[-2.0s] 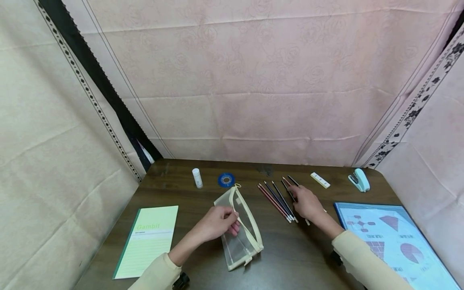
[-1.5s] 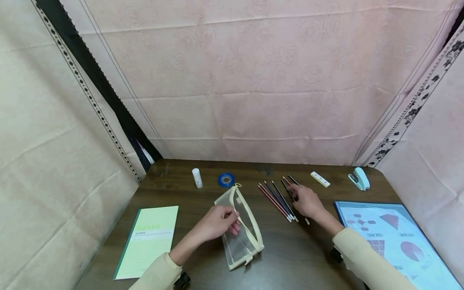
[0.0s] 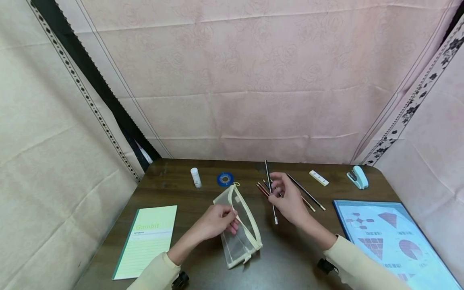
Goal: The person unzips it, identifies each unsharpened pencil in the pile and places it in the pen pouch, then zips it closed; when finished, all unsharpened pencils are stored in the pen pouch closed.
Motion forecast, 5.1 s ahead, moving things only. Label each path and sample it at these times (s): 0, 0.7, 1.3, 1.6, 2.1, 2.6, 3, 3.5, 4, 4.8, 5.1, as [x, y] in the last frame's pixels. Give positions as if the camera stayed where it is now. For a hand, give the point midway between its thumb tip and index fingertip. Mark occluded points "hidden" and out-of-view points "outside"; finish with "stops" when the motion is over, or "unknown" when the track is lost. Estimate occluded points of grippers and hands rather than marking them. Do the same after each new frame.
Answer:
black unsharpened pencil: [271, 193] [254, 201] [249, 210] [246, 211] hidden hidden hidden hidden hidden hidden hidden
right hand: [268, 186] [252, 198] [247, 206] [246, 210] [246, 211] [256, 202] [268, 196] [284, 185] [297, 180] [298, 182] [298, 184]

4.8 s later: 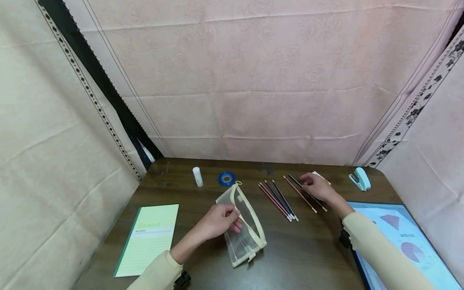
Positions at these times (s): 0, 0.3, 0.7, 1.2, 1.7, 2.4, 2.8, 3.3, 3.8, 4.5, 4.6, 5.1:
dark blue unsharpened pencil: [307, 193] [308, 193] [307, 192] [308, 193] [307, 193] [308, 192] [304, 185] [293, 180] [280, 185] [266, 200] [265, 204] [258, 211]
right hand: [300, 182] [300, 184] [299, 186] [299, 187] [300, 187] [300, 185] [298, 177] [289, 171] [277, 176] [264, 191] [263, 194] [256, 204]

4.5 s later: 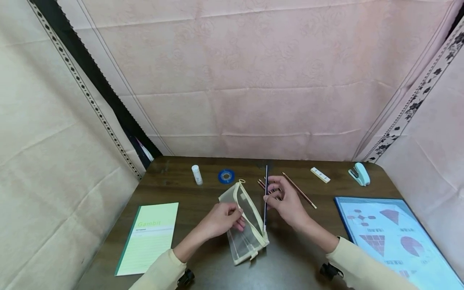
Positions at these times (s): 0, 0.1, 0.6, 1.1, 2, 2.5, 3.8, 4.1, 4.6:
dark blue unsharpened pencil: [265, 198] [264, 201] [258, 209] [255, 212] hidden hidden hidden hidden hidden
left hand: [242, 216] [242, 216] [243, 215] [244, 215] [245, 216] [246, 217] [248, 220] [245, 216] [234, 181]
right hand: [264, 189] [263, 191] [256, 201] [252, 204] [251, 203] [253, 188] [248, 179] stops

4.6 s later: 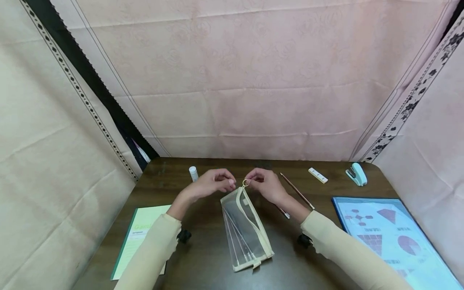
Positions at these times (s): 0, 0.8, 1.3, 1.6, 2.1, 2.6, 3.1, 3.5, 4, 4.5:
translucent mesh pen pouch with cream trim: [246, 229] [244, 233] [241, 232] [241, 231] [244, 231] [254, 227] [249, 220] [251, 219] [250, 221] [244, 216]
left hand: [232, 182] [237, 190] [235, 190] [237, 189] [241, 188] [239, 184] [229, 182] [226, 184] [224, 187] [216, 185]
right hand: [244, 181] [241, 183] [241, 186] [243, 186] [246, 183] [249, 185] [253, 196] [262, 200] [267, 204] [273, 204]

